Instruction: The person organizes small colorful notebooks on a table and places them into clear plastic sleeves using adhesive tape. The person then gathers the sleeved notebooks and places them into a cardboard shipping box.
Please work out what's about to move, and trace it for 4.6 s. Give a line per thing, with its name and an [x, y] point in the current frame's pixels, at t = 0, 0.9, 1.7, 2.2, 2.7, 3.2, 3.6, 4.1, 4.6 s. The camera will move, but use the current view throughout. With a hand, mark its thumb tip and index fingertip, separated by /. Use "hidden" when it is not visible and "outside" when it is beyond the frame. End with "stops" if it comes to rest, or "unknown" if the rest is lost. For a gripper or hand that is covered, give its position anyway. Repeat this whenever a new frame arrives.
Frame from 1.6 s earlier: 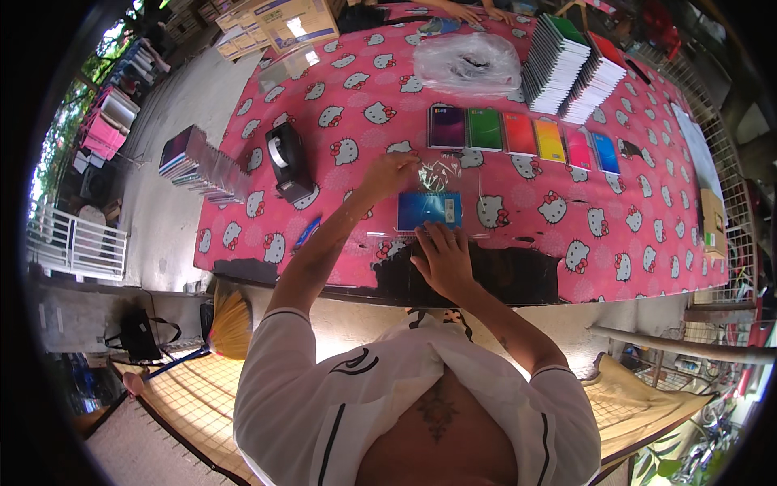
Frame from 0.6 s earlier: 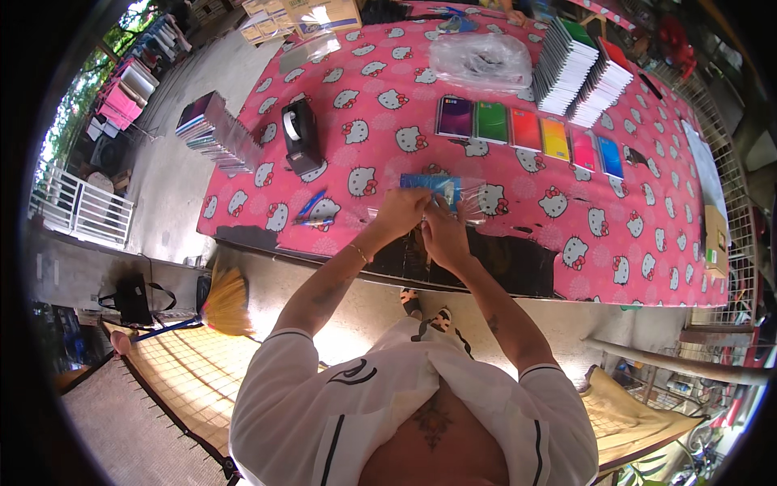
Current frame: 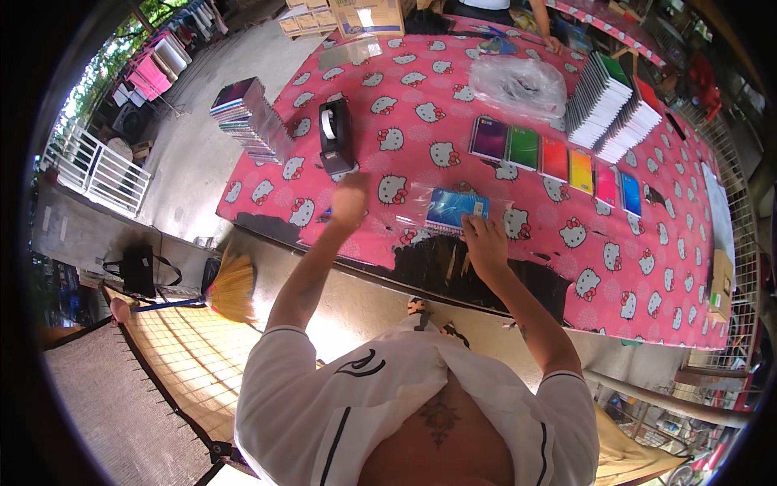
clear plastic wrapping sheet: [454, 211] [456, 211] [446, 199] [449, 200] [449, 197] [452, 202] [448, 194] [454, 202] [462, 200]
left hand: [367, 184]/[369, 172] [454, 212]/[444, 211] [426, 199]/[429, 187] [332, 154]/[333, 155] [425, 188]/[433, 177] [458, 189]/[468, 183] [451, 181]/[445, 156] [443, 213]/[451, 189] [453, 190]/[449, 179]
right hand: [464, 238]/[467, 219] [463, 240]/[466, 227] [492, 171]/[478, 178] [455, 202]/[458, 185] [435, 211]/[442, 186] [459, 233]/[455, 203] [459, 194]/[462, 175] [462, 212]/[459, 193] [468, 195]/[472, 171]

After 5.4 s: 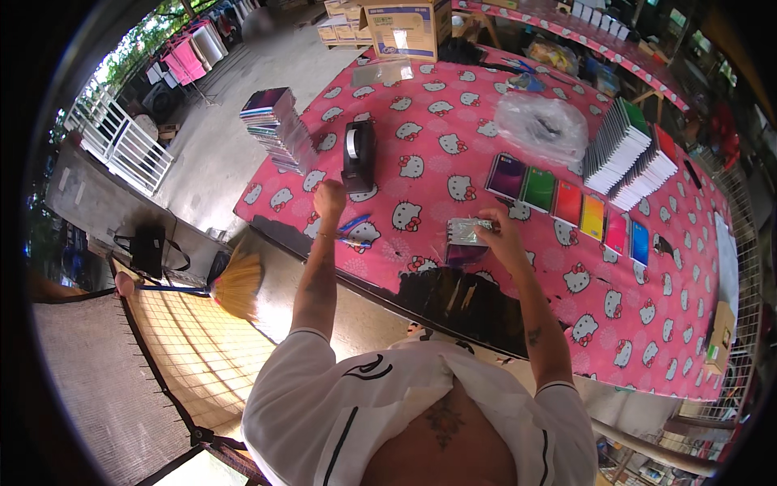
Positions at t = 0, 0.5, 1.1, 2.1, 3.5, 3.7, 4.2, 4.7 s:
stack of small notebooks with blue and purple covers: [466, 239] [476, 242] [474, 246] [476, 245] stops
clear plastic wrapping sheet: [466, 234] [477, 237] [479, 238] [486, 234] [482, 242] [484, 245] [480, 246] [483, 235]
left hand: [345, 182]/[340, 185] [475, 221]/[476, 210] [482, 252]/[480, 211] [341, 164]/[344, 163] [477, 228]/[489, 229] [488, 232]/[498, 230] [479, 232]/[489, 230] [478, 227]/[476, 206]
right hand: [479, 228]/[483, 215] [482, 230]/[489, 215] [455, 276]/[441, 275] [449, 249]/[457, 236] [480, 275]/[489, 250] [484, 266]/[491, 244] [479, 278]/[482, 252] [487, 234]/[487, 216]

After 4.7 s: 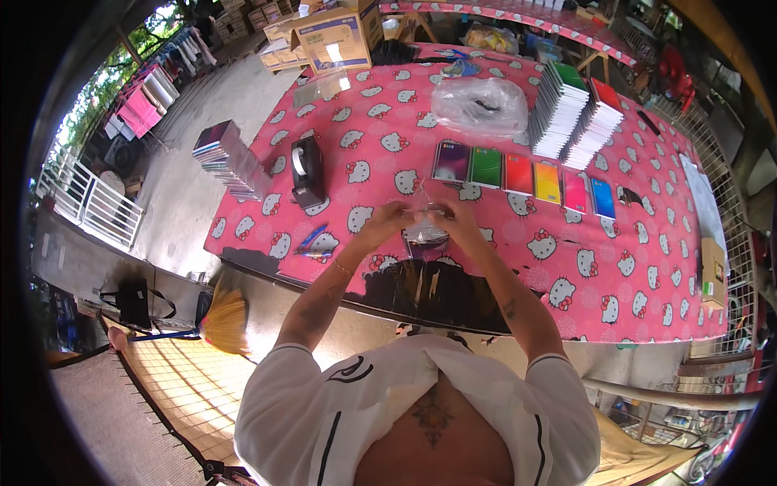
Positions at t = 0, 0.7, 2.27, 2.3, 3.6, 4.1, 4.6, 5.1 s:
stack of small notebooks with blue and purple covers: [425, 233] [413, 233] [413, 224] [406, 227] [241, 220] hidden hidden hidden
clear plastic wrapping sheet: [425, 224] [420, 231] [425, 230] [419, 231] [241, 220] hidden hidden hidden
left hand: [417, 216]/[413, 197] [417, 231]/[417, 220] [425, 217]/[423, 212] [423, 219]/[421, 216] [238, 200]/[229, 213] [468, 194]/[466, 184] [656, 284]/[658, 279] [685, 272]/[687, 269]
right hand: [427, 221]/[425, 204] [429, 240]/[430, 214] [431, 225]/[435, 202] [429, 224]/[433, 201] [521, 248]/[528, 237] [669, 288]/[672, 287] [685, 282]/[693, 274] [688, 275]/[689, 268]

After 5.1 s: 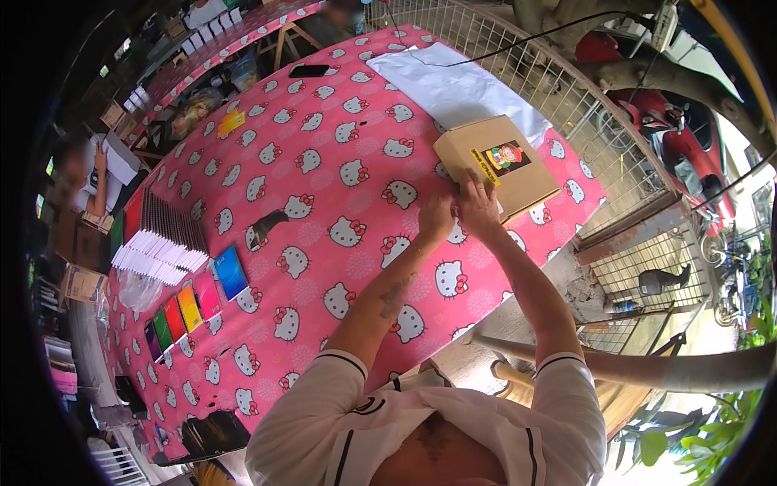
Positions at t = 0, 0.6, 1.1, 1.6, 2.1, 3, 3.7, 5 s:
clear plastic sheet: hidden [380, 272] [343, 317] [308, 313] [297, 272] [385, 291] [407, 267] [394, 199]
flat brown cardboard box with stickers: [497, 165] [494, 172] [494, 172] [494, 172] [494, 172] [494, 172] [494, 172] [505, 149]
left hand: [448, 207]/[449, 201] [360, 305]/[358, 299] [307, 310]/[307, 302] [279, 339]/[272, 330] [177, 354]/[172, 356] [302, 255]/[300, 246] [381, 283]/[366, 259] [372, 204]/[370, 195]
right hand: [457, 208]/[456, 195] [402, 254]/[402, 239] [362, 294]/[362, 282] [306, 331]/[308, 310] [424, 272]/[423, 262] [377, 353]/[365, 350] [421, 270]/[434, 238] [519, 178]/[505, 184]

